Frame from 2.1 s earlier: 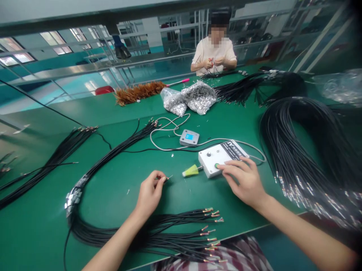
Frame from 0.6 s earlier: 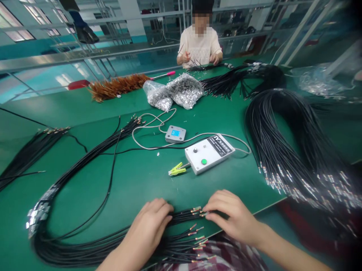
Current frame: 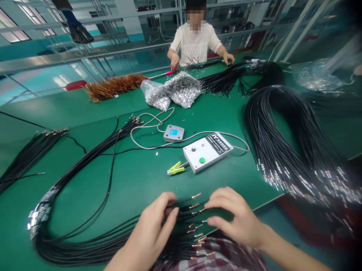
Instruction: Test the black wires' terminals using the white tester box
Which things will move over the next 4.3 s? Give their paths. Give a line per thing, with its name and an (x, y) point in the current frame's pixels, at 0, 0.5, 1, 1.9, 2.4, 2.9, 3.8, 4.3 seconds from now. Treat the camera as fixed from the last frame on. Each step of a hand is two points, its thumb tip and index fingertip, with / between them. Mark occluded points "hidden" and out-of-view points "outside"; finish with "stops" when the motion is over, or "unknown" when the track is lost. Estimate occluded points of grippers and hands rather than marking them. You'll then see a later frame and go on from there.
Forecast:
black wire: (180, 202) (184, 199) (181, 197) (179, 197) (176, 195) (178, 195) (178, 194) (168, 189)
left hand: (175, 210)/(178, 210) (186, 203)/(190, 203) (184, 200)/(186, 202) (181, 199)/(181, 202) (179, 200)/(180, 202) (180, 200)/(180, 203) (178, 191)/(177, 196) (168, 187)/(168, 193)
right hand: (207, 217)/(206, 210) (198, 201)/(192, 192) (197, 205)/(186, 192) (186, 193)/(184, 195) (191, 202)/(183, 194) (184, 194)/(183, 192) (186, 190)/(185, 192) (178, 184)/(181, 185)

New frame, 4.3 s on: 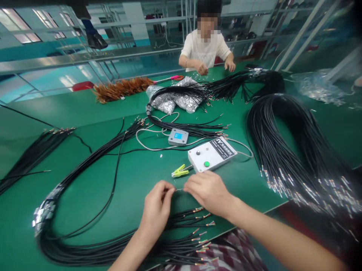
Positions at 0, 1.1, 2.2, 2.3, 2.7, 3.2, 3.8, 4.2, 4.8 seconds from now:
black wire: (174, 190) (171, 175) (165, 181) (170, 184) (176, 192) (90, 157) (125, 187) stops
black wire: hidden hidden hidden hidden hidden hidden (191, 211) (186, 204) (180, 200)
left hand: (173, 187)/(174, 194) (171, 173)/(170, 178) (165, 178)/(162, 184) (171, 181)/(167, 187) (178, 193)/(177, 196) (105, 162)/(105, 167) (188, 214)/(193, 217) (184, 207)/(188, 209) (178, 207)/(181, 204)
right hand: (183, 186)/(186, 187) (184, 169)/(186, 171) (206, 177)/(203, 174) (195, 185)/(194, 178) (185, 191)/(186, 197) (206, 179)/(203, 183) (204, 199)/(201, 198) (198, 199)/(193, 200) (194, 201)/(185, 190)

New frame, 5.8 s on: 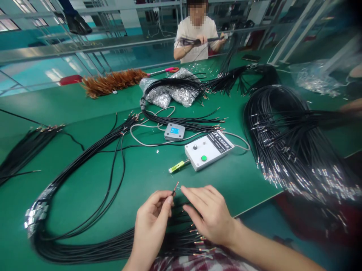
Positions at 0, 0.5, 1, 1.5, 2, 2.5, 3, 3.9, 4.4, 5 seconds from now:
black wire: (173, 193) (174, 195) (181, 189) (177, 190) (165, 179) (166, 173) (167, 173) (164, 175) (146, 184) (130, 178)
left hand: (173, 197)/(174, 197) (174, 199)/(174, 199) (183, 189)/(183, 190) (177, 186)/(175, 193) (168, 176)/(165, 182) (168, 170)/(164, 174) (169, 169)/(166, 173) (165, 171)/(162, 175) (143, 165)/(141, 168) (157, 175)/(153, 171)
right hand: (188, 207)/(181, 189) (176, 189)/(178, 191) (177, 189)/(182, 196) (184, 187)/(183, 186) (182, 168)/(181, 168) (182, 164)/(183, 166) (182, 163)/(183, 167) (210, 169)/(209, 171) (208, 184)/(202, 183) (201, 203)/(194, 200)

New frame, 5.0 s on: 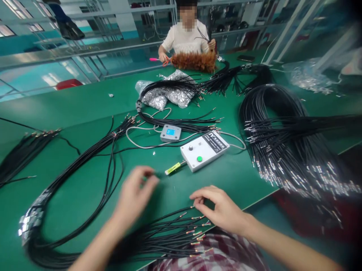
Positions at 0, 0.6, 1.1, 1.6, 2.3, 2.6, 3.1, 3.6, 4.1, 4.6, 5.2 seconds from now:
black wire: hidden (178, 199) (174, 198) (172, 198) (169, 199) (168, 199) (177, 191) (172, 192) (162, 182) (160, 177) (163, 175)
left hand: (152, 178)/(149, 173) (180, 202)/(182, 206) (178, 200)/(178, 205) (177, 199)/(177, 205) (173, 199)/(174, 205) (172, 199)/(172, 204) (178, 191)/(177, 192) (173, 187)/(171, 192) (163, 180)/(163, 183) (162, 174)/(160, 177) (163, 173)/(163, 176)
right hand: (197, 204)/(190, 202) (185, 196)/(184, 185) (180, 195)/(184, 185) (178, 194)/(181, 184) (173, 193)/(175, 185) (168, 196)/(174, 186) (176, 195)/(185, 186) (183, 189)/(180, 183) (179, 170)/(175, 170) (178, 165)/(179, 168) (178, 165)/(178, 169)

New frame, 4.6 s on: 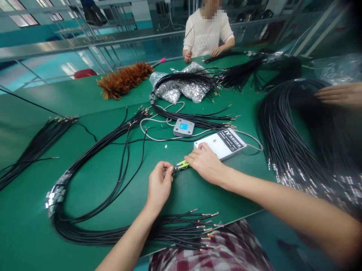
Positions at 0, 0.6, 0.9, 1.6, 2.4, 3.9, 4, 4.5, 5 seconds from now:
black wire: (174, 169) (175, 169) (174, 168) (163, 169) hidden (122, 145) stops
left hand: (174, 167)/(172, 170) (175, 166)/(174, 169) (175, 166)/(174, 169) (164, 166)/(162, 169) unknown
right hand: (190, 159)/(191, 163) (190, 159)/(189, 163) (202, 160)/(194, 155) (222, 165)/(216, 162) (216, 165)/(212, 134) (209, 210)/(200, 203) (208, 213)/(198, 206) (207, 212)/(196, 206) (209, 204)/(204, 201)

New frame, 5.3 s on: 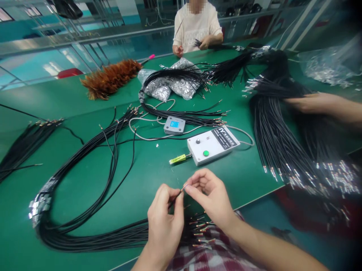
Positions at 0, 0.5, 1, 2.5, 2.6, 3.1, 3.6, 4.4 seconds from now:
black wire: (179, 193) (176, 189) (171, 188) (165, 173) (164, 171) (166, 165) stops
left hand: (180, 193)/(182, 200) (178, 188)/(176, 192) (172, 189)/(172, 194) (166, 174)/(166, 179) (165, 171)/(163, 176) (167, 164)/(164, 168) stops
right hand: (184, 188)/(192, 182) (183, 183)/(187, 178) (172, 187)/(180, 183) (184, 164)/(180, 164) (184, 160)/(180, 159) (183, 156)/(184, 161) (183, 156)/(184, 162) (215, 162)/(212, 162)

